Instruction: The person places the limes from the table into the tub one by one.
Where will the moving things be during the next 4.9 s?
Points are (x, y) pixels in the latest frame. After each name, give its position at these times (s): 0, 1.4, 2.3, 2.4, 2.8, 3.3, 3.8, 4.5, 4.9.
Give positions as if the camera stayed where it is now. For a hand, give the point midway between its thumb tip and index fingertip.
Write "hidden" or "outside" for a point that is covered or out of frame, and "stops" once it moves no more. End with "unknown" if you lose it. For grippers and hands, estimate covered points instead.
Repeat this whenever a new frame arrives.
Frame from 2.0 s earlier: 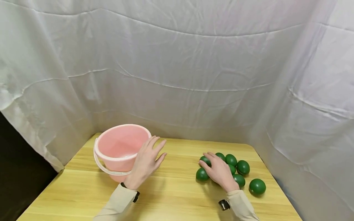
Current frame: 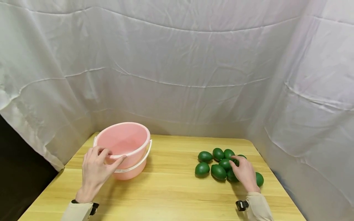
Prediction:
green lime: (258, 180) (255, 176) (258, 163) (258, 162) (251, 155) (232, 148) (211, 148) (189, 150) (179, 147)
right hand: (231, 159) (254, 170) (255, 159) (254, 157) (247, 150) (228, 145) (208, 144) (186, 149) (176, 145)

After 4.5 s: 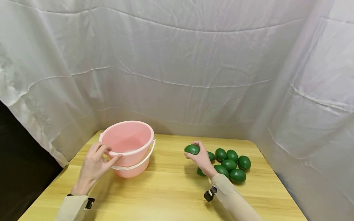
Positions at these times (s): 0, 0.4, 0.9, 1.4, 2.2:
green lime: (192, 150) (182, 146) (167, 137) (162, 133) (152, 128)
right hand: (189, 148) (179, 144) (163, 137) (158, 131) (147, 127)

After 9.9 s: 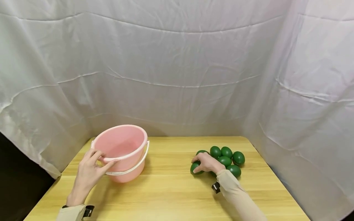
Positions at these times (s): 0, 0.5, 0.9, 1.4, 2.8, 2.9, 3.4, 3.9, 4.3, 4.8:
green lime: (196, 168) (192, 168) (189, 166) (189, 160) (174, 152) (173, 151) (165, 146) (157, 140) (152, 137) (146, 135)
right hand: (193, 167) (190, 166) (186, 166) (185, 159) (169, 152) (168, 151) (160, 146) (153, 139) (149, 136) (142, 134)

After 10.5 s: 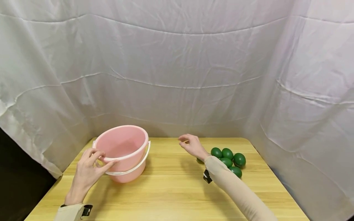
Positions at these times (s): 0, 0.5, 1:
right hand: (180, 141) (189, 145) (201, 151)

